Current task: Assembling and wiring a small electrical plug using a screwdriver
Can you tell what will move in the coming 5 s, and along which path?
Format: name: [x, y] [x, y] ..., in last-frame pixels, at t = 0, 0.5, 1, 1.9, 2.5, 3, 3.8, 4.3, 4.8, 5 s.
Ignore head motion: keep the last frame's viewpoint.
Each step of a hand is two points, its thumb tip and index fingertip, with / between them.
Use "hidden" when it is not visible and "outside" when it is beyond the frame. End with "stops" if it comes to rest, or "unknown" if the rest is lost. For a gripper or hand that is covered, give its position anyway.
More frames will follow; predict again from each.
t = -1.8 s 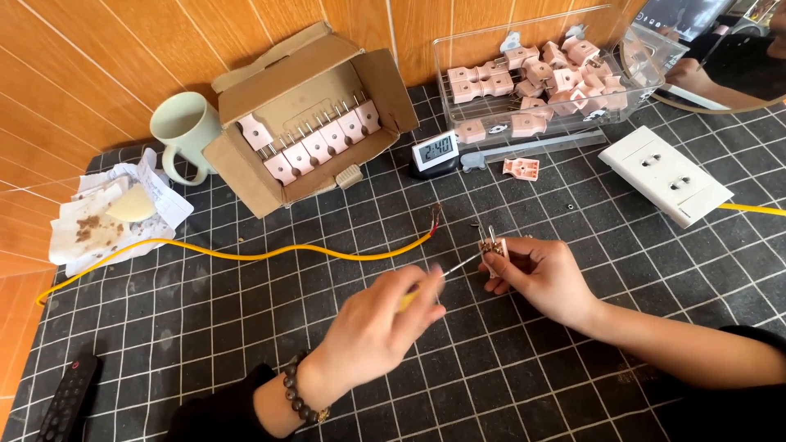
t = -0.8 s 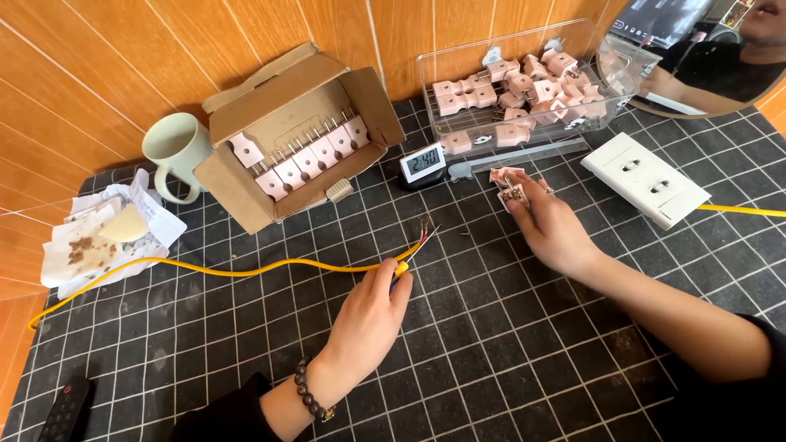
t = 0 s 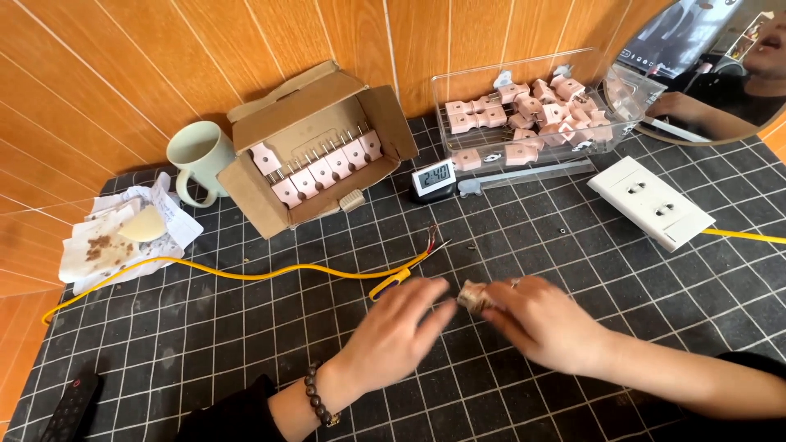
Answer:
pink plug body with metal prongs: [473, 296] [489, 293] [490, 286] [480, 305] [477, 298] [467, 315] [468, 302] [515, 247] [489, 276] [489, 275]
pink plug cover: [488, 279] [461, 312] [450, 322] [450, 309] [455, 318] [460, 317] [468, 303] [478, 290] [488, 277] [488, 276]
left hand: [446, 319]/[447, 287] [457, 363]/[471, 320] [451, 337]/[448, 320] [450, 332]/[452, 289] [459, 338]/[457, 299] [464, 339]/[461, 302] [446, 325]/[449, 300] [457, 353]/[464, 307] [464, 357]/[469, 308] [466, 358]/[471, 300]
right hand: [486, 317]/[488, 310] [484, 297]/[468, 309] [487, 287]/[468, 297] [481, 309]/[459, 312] [475, 302]/[457, 292] [480, 315]/[449, 303] [468, 314]/[452, 269] [522, 256]/[535, 251] [493, 285]/[474, 254] [492, 283]/[484, 280]

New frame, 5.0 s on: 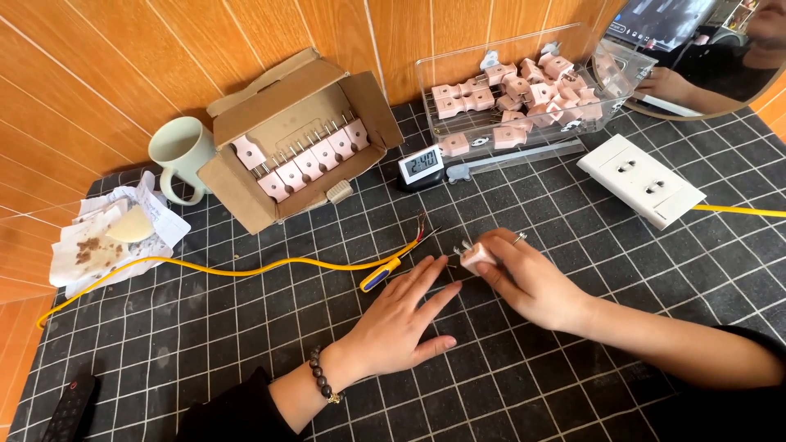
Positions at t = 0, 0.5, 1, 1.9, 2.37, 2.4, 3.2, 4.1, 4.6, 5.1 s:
pink plug body with metal prongs: [476, 258] [472, 264] [478, 255] [480, 249] [473, 266] [473, 266] [437, 265] [463, 281] [454, 272] [481, 239]
pink plug cover: [475, 259] [471, 266] [476, 258] [480, 251] [471, 267] [470, 268] [435, 266] [462, 283] [452, 274] [480, 241]
small metal screw: hidden hidden hidden [459, 304] hidden hidden hidden hidden hidden [482, 244]
left hand: [456, 341]/[461, 283] [458, 344]/[466, 290] [440, 321]/[448, 315] [457, 309]/[456, 304] [469, 285]/[465, 275] [470, 284]/[463, 274] [444, 271]/[441, 254] [464, 294]/[460, 272] [457, 288]/[446, 264] [385, 286]/[388, 257]
right hand: [479, 265]/[472, 263] [471, 273]/[467, 272] [477, 264]/[468, 250] [480, 276]/[469, 260] [465, 296]/[459, 268] [464, 296]/[457, 268] [490, 251]/[477, 236] [471, 265]/[466, 270] [464, 298]/[451, 277] [480, 254]/[473, 237]

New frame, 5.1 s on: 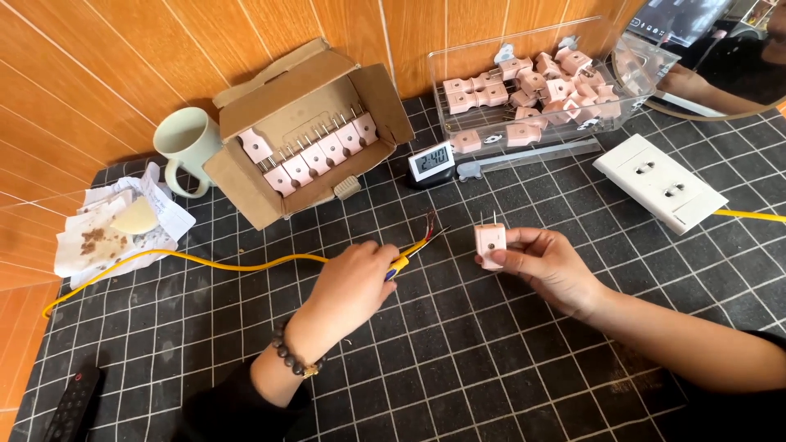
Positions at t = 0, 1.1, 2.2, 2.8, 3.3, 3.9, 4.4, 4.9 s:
yellow-handled screwdriver: [400, 262] [436, 272] [437, 273] [431, 278] [430, 272] [427, 280] [422, 246] [431, 235]
left hand: [390, 288]/[394, 258] [439, 294]/[443, 282] [446, 293]/[438, 271] [448, 295]/[441, 286] [435, 281]/[427, 246] [435, 280]/[433, 284] [434, 289]/[425, 252] [429, 276]/[425, 243]
right hand: [490, 258]/[483, 240] [497, 264]/[487, 241] [492, 267]/[501, 251] [494, 265]/[500, 249] [495, 262]/[502, 249] [498, 258]/[501, 245] [501, 262]/[505, 246] [498, 255]/[502, 240]

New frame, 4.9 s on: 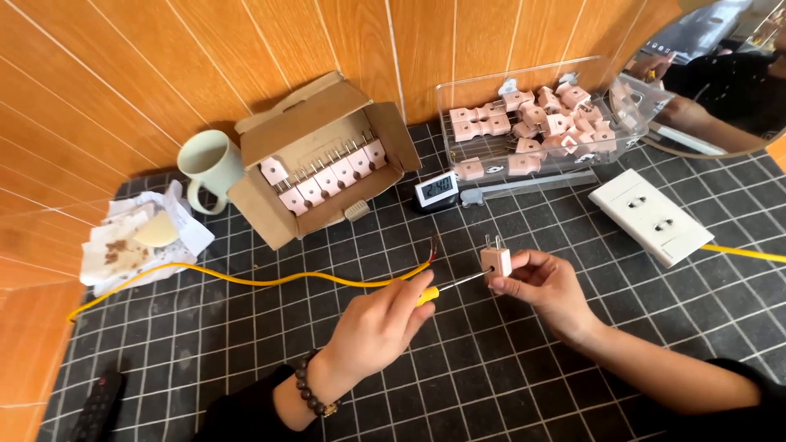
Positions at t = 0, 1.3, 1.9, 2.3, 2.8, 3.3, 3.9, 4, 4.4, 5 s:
yellow-handled screwdriver: [432, 292] [438, 310] [443, 313] [442, 302] [452, 311] [438, 306] [452, 331] [453, 329] [448, 320] [444, 317]
pink plug body with metal prongs: [496, 263] [512, 266] [518, 266] [503, 268] [523, 279] [498, 263] [521, 259] [521, 260] [521, 264] [512, 262]
pink plug cover: [493, 264] [511, 268] [515, 271] [498, 270] [518, 281] [494, 265] [521, 261] [521, 262] [520, 266] [508, 266]
small metal screw: [491, 269] [511, 271] [511, 274] hidden hidden hidden [521, 265] [521, 267] [520, 271] [506, 269]
left hand: [430, 308]/[427, 277] [433, 327]/[437, 306] [429, 302]/[458, 325] [421, 315]/[443, 294] [441, 319]/[461, 329] [439, 318]/[440, 297] [442, 341]/[471, 353] [444, 335]/[475, 355] [442, 333]/[465, 329] [444, 333]/[453, 307]
right hand: [495, 287]/[499, 273] [511, 286]/[503, 257] [514, 292]/[527, 272] [499, 288]/[507, 278] [514, 302]/[535, 289] [498, 290]/[500, 269] [522, 286]/[513, 257] [520, 287]/[512, 259] [522, 288]/[510, 263] [515, 294]/[520, 261]

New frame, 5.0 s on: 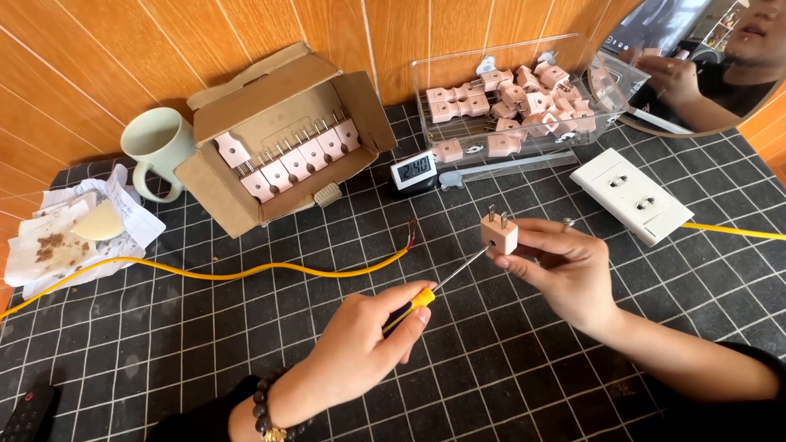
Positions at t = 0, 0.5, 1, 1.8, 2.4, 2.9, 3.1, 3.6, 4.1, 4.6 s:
pink plug body with metal prongs: [499, 236] [505, 247] [490, 249] [482, 255] [486, 254] [478, 249] [499, 260] [490, 256] [478, 256] [501, 234]
pink plug cover: [495, 239] [500, 251] [485, 251] [477, 257] [480, 256] [473, 252] [495, 263] [485, 258] [473, 259] [499, 236]
left hand: [428, 312]/[437, 285] [421, 304]/[446, 304] [421, 304]/[415, 282] [422, 307]/[418, 296] [427, 305]/[429, 309] [426, 300]/[425, 284] [426, 315]/[430, 317] [437, 319]/[439, 327] [423, 301]/[414, 284] [417, 300]/[420, 286]
right hand: [503, 269]/[507, 234] [502, 279]/[513, 246] [491, 277]/[490, 246] [483, 282]/[485, 251] [487, 279]/[493, 249] [482, 276]/[477, 251] [496, 288]/[510, 260] [489, 284]/[499, 258] [477, 281]/[476, 256] [492, 242]/[494, 229]

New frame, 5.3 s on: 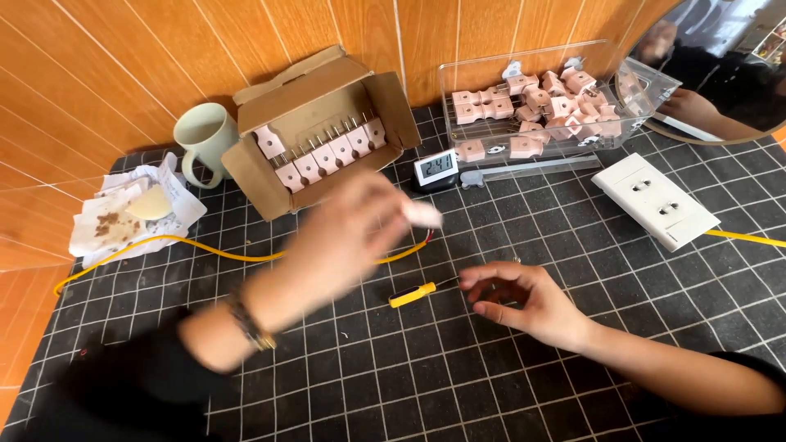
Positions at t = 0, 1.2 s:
left hand: [402, 218]/[405, 208] [280, 145]/[286, 151]
right hand: [473, 311]/[460, 277] [466, 323]/[457, 320]

